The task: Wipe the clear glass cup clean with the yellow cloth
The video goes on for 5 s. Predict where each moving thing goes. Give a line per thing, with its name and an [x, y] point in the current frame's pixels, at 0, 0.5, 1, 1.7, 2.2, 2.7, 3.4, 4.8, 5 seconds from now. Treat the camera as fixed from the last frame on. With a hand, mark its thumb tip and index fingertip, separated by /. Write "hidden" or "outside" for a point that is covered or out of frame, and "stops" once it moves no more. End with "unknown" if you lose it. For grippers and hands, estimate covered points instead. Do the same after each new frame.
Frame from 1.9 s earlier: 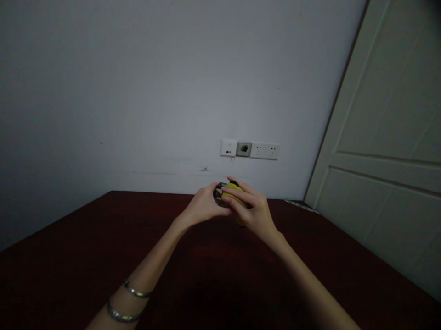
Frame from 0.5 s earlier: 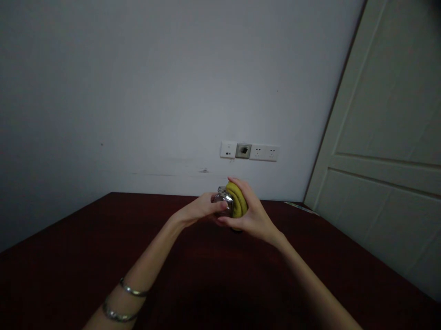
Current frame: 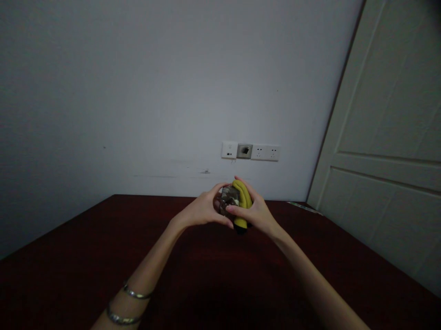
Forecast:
left hand: [234, 229]/[234, 186] [234, 221]/[230, 182] [232, 220]/[230, 183] [231, 223]/[234, 186] [234, 218]/[229, 186] [236, 221]/[231, 188] [238, 223]/[237, 189] [238, 217]/[237, 195] [235, 213]/[235, 203]
right hand: [227, 207]/[234, 176] [233, 199]/[226, 189] [230, 200]/[224, 191] [232, 194]/[227, 186] [229, 200]/[224, 190] [233, 194]/[229, 185] [242, 189]/[235, 180] [232, 218]/[231, 181] [224, 231]/[231, 179]

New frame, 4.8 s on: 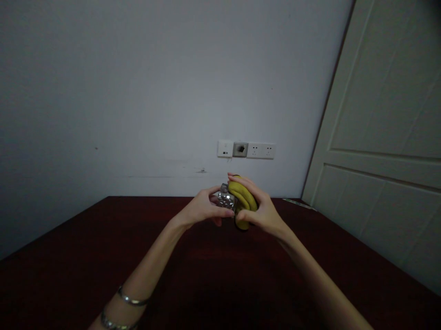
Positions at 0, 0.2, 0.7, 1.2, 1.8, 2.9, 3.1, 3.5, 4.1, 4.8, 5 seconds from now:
clear glass cup: [225, 200] [225, 201] [227, 198] [225, 198] [225, 198] [223, 201] [226, 203] [222, 201] [224, 199] [222, 193] [219, 193]
yellow cloth: [243, 200] [240, 199] [244, 197] [241, 198] [238, 192] [236, 198] [240, 205] [236, 199] [237, 202] [239, 204] [235, 199]
left hand: [236, 216]/[235, 194] [234, 211]/[233, 201] [232, 233]/[229, 183] [234, 226]/[230, 185] [239, 223]/[232, 185] [232, 220]/[230, 183] [231, 223]/[231, 183] [234, 220]/[231, 186] [235, 216]/[232, 191] [234, 206]/[232, 189] [231, 208]/[229, 189]
right hand: [230, 216]/[228, 179] [223, 231]/[228, 178] [225, 210]/[236, 173] [226, 198]/[231, 173] [234, 192]/[230, 180] [229, 198]/[222, 187] [233, 189]/[228, 182] [229, 196]/[224, 186] [231, 191]/[226, 183] [237, 189]/[234, 179] [229, 203]/[224, 193]

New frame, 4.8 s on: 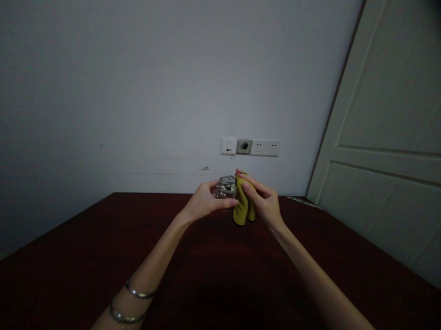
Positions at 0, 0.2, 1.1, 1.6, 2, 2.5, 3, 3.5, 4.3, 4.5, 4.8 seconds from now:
clear glass cup: [227, 190] [224, 190] [229, 197] [229, 196] [229, 193] [233, 193] [229, 196] [232, 196] [229, 197] [232, 198] [227, 196]
left hand: [239, 203]/[237, 186] [236, 205]/[233, 186] [241, 215]/[235, 189] [240, 209]/[237, 196] [239, 198]/[236, 199] [237, 218]/[226, 173] [240, 220]/[232, 179] [243, 221]/[236, 180] [239, 217]/[235, 181] [241, 220]/[236, 184] [239, 216]/[233, 183]
right hand: [243, 185]/[239, 176] [234, 199]/[229, 189] [236, 188]/[232, 181] [253, 182]/[235, 178] [226, 214]/[235, 172] [234, 190]/[238, 171] [245, 182]/[232, 175] [240, 186]/[233, 181] [234, 192]/[228, 184] [238, 184]/[232, 180] [236, 192]/[229, 184]

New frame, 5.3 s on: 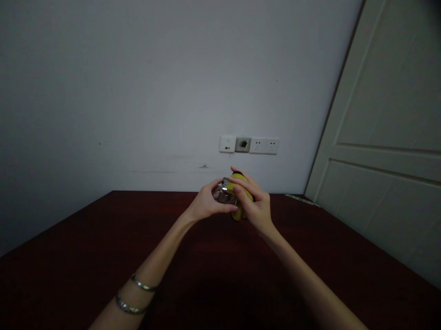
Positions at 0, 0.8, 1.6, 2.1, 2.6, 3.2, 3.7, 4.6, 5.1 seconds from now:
left hand: [239, 210]/[234, 185] [241, 212]/[235, 186] [236, 200]/[235, 198] [230, 205]/[237, 201] [234, 221]/[232, 174] [241, 219]/[235, 181] [239, 216]/[236, 182] [233, 213]/[234, 187] [232, 207]/[232, 181]
right hand: [236, 188]/[229, 179] [239, 182]/[232, 178] [235, 204]/[229, 175] [225, 211]/[228, 172] [231, 201]/[233, 169] [244, 178]/[235, 174] [241, 179]/[232, 176] [228, 197]/[220, 187] [228, 199]/[220, 187]

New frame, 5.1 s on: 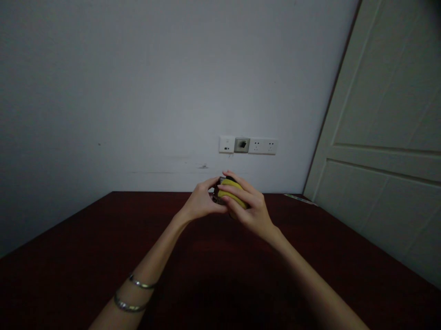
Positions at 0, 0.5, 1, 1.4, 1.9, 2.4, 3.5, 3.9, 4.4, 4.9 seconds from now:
clear glass cup: [220, 191] [224, 191] [227, 192] [223, 191] [224, 191] [225, 193] [227, 196] [231, 196] stops
yellow cloth: [232, 193] [237, 193] [241, 195] [235, 191] [236, 192] [239, 195] [241, 191] [244, 196] [245, 195] [246, 192]
left hand: [231, 207]/[231, 182] [234, 207]/[233, 184] [237, 209]/[234, 184] [233, 203]/[233, 185] [234, 206]/[231, 185] [236, 201]/[235, 192] [237, 219]/[230, 180] [243, 225]/[233, 179] [240, 221]/[234, 180] [240, 221]/[233, 181]
right hand: [226, 200]/[219, 188] [231, 194]/[225, 183] [234, 188]/[229, 179] [228, 194]/[220, 185] [231, 192]/[224, 183] [225, 220]/[227, 178] [231, 201]/[226, 179] [243, 178]/[234, 174] [239, 183]/[232, 178] [238, 186]/[232, 178]

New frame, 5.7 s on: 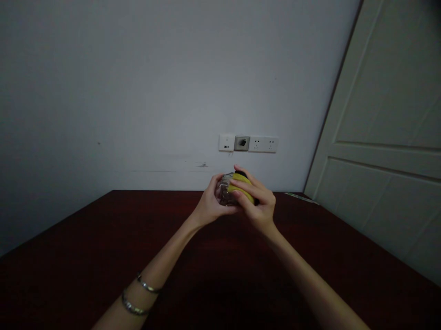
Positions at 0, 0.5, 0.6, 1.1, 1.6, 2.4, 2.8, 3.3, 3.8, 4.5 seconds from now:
left hand: [243, 210]/[229, 178] [240, 205]/[228, 178] [242, 206]/[229, 178] [239, 202]/[227, 177] [239, 204]/[232, 181] [242, 200]/[230, 185] stops
right hand: [235, 192]/[231, 182] [233, 198]/[227, 189] [238, 189]/[234, 179] [231, 192]/[225, 182] [228, 197]/[220, 186] [238, 184]/[234, 175] [240, 187]/[234, 178] [241, 180]/[238, 172] [238, 185]/[233, 175] [242, 183]/[236, 174]

